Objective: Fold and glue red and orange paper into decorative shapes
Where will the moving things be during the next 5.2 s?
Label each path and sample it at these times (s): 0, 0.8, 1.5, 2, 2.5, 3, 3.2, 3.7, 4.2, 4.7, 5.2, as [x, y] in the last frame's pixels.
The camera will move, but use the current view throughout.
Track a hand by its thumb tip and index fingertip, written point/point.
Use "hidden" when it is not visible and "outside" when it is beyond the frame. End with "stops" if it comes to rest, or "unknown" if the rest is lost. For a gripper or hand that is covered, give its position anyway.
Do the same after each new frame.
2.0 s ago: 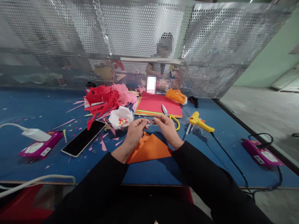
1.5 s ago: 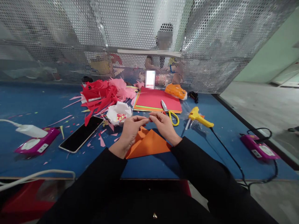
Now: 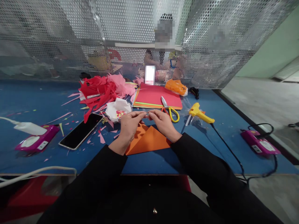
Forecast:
folded orange paper sheet: [149, 140] [149, 140] [142, 140] [146, 130] [151, 139] [138, 130] [156, 135] [165, 118] [150, 130] [147, 125] [144, 122]
left hand: [146, 113]/[146, 113] [141, 106]/[143, 112] [140, 107]/[144, 109] [146, 138]/[145, 136] [146, 131]/[146, 133] [126, 118]/[128, 121] [141, 123]/[143, 126] [125, 119]/[127, 125] [158, 122]/[160, 128] [144, 118]/[143, 115] [142, 116]/[141, 112]
right hand: [149, 113]/[146, 115] [153, 107]/[146, 114] [150, 150]/[147, 146] [158, 137]/[153, 134] [155, 131]/[158, 136] [201, 122]/[194, 124] [178, 131]/[176, 120] [184, 103]/[183, 103] [154, 108]/[153, 109] [163, 110]/[164, 112] [164, 113]/[168, 108]

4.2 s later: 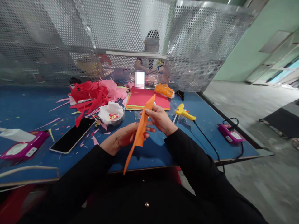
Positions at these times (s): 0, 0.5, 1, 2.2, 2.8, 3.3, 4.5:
folded orange paper sheet: [141, 129] [139, 125] [136, 123] [131, 119] [112, 110] [115, 111] [118, 114]
scissors with red and yellow handles: [156, 108] [155, 107] [156, 109] [160, 116] [156, 126] [154, 126] [153, 128]
left hand: [148, 121]/[150, 127] [136, 119]/[135, 117] [134, 118]/[133, 114] [132, 117]/[130, 115] [111, 108]/[110, 106] [114, 109]/[112, 107] [119, 111]/[116, 108]
right hand: [144, 109]/[143, 111] [153, 112]/[154, 114] [154, 115]/[158, 110] [153, 116]/[155, 110] [166, 114]/[146, 127] [161, 115]/[144, 128] [157, 118]/[143, 132]

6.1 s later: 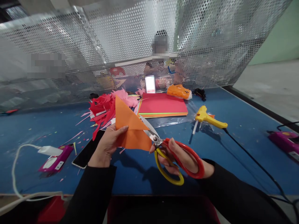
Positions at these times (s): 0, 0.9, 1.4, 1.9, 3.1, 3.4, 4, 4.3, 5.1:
folded orange paper sheet: [131, 129] [133, 130] [135, 132] [135, 132] [140, 134] [141, 134] [141, 134] [143, 136] [143, 136]
left hand: [131, 127]/[129, 123] [133, 128]/[131, 124] [135, 129]/[133, 125] [135, 129]/[133, 125] [141, 133]/[139, 129] [141, 133]/[139, 129] [141, 134]/[139, 129] [144, 138]/[143, 131] [145, 137]/[144, 131]
right hand: [168, 137]/[150, 151] [167, 140]/[160, 154] [165, 139]/[155, 152] [167, 138]/[162, 153] [166, 137]/[157, 150] [163, 137]/[158, 150] [170, 135]/[160, 151] [168, 136]/[163, 151] [165, 136]/[161, 149]

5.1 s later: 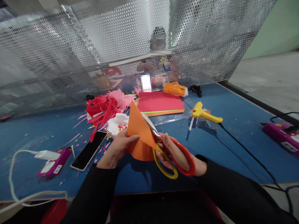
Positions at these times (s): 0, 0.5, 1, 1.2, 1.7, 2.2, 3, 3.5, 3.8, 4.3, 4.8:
folded orange paper sheet: [140, 136] [143, 136] [143, 136] [143, 136] [143, 137] [143, 139] [144, 139] [144, 139] [144, 141] [145, 143] [144, 143]
scissors with red and yellow handles: [163, 144] [164, 142] [163, 143] [163, 143] [164, 142] [167, 140] [164, 143] [165, 143] [166, 141] stops
left hand: [142, 137]/[141, 131] [144, 140]/[144, 132] [145, 139]/[144, 133] [145, 139]/[144, 133] [145, 141]/[145, 134] [145, 141]/[144, 133] [145, 142]/[145, 134] [146, 143]/[146, 135] [146, 144]/[146, 136] stops
right hand: [161, 134]/[158, 147] [163, 133]/[160, 150] [159, 133]/[158, 147] [161, 132]/[158, 147] [163, 133]/[159, 150] [169, 125]/[160, 145] [161, 131]/[159, 144] [163, 132]/[161, 149] [165, 131]/[162, 147] [164, 130]/[162, 143] [163, 130]/[161, 143]

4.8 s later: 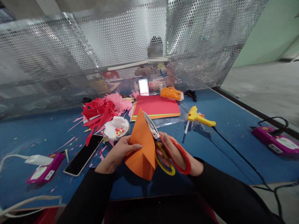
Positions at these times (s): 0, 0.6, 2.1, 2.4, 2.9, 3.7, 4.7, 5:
folded orange paper sheet: [142, 147] [143, 148] [144, 150] [144, 150] [145, 149] [147, 148] [151, 156] [163, 138]
scissors with red and yellow handles: [162, 143] [163, 142] [163, 141] [163, 141] [168, 134] [164, 130] [167, 130] [185, 117]
left hand: [144, 147]/[144, 141] [145, 149]/[145, 143] [146, 150]/[146, 142] [146, 150]/[146, 143] [145, 149]/[145, 142] [145, 142]/[146, 141] [147, 141]/[148, 144] [139, 135]/[141, 137]
right hand: [160, 133]/[158, 146] [163, 132]/[161, 150] [164, 130]/[158, 145] [164, 129]/[158, 145] [167, 124]/[160, 133] [154, 132]/[160, 129] [158, 133]/[162, 128] [174, 122]/[180, 116]

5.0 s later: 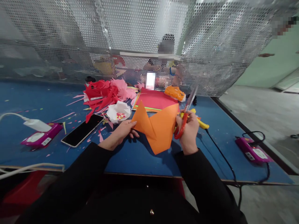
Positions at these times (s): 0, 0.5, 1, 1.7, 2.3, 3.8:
folded orange paper sheet: [161, 129] [169, 127] [148, 145] [149, 149] [146, 147] [143, 151]
orange paper offcut: [141, 120] [138, 124] [112, 159] stops
scissors with red and yellow handles: [185, 114] [203, 113] [161, 123] [155, 129] [155, 130] [153, 132]
left hand: [139, 122]/[140, 125] [135, 124]/[134, 122] [145, 116]/[144, 124] [138, 119]/[140, 121] stops
right hand: [175, 116]/[181, 112] [190, 112]/[194, 109] [152, 130]/[155, 122] [150, 133]/[152, 125] [150, 134]/[154, 127] [149, 133]/[153, 130]

